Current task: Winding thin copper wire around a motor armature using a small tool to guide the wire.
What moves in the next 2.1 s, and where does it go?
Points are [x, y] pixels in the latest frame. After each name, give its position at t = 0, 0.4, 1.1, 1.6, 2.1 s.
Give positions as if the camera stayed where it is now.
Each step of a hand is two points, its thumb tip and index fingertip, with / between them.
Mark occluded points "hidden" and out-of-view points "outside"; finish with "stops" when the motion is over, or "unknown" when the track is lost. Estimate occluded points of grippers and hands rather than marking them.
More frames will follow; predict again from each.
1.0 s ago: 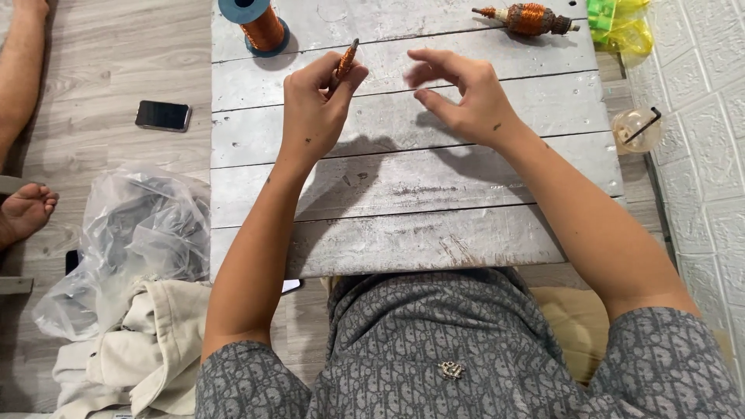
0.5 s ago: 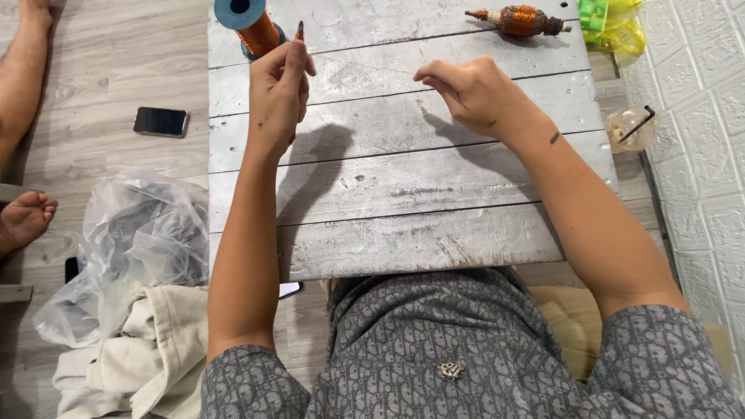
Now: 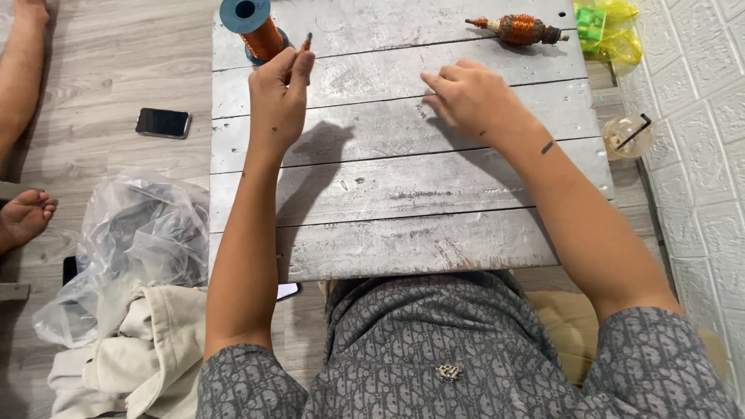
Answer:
thin metal rod wound with copper wire: [305, 48] [396, 101] [398, 130] [381, 97] [385, 91]
left hand: [310, 52]/[304, 86] [401, 105]/[384, 120] [392, 143]/[393, 141] [381, 108]/[371, 109] [381, 97]/[377, 92]
right hand: [425, 98]/[423, 73] [395, 109]/[408, 130] [408, 120]/[408, 120] [407, 126]/[407, 125] [402, 113]/[404, 118]

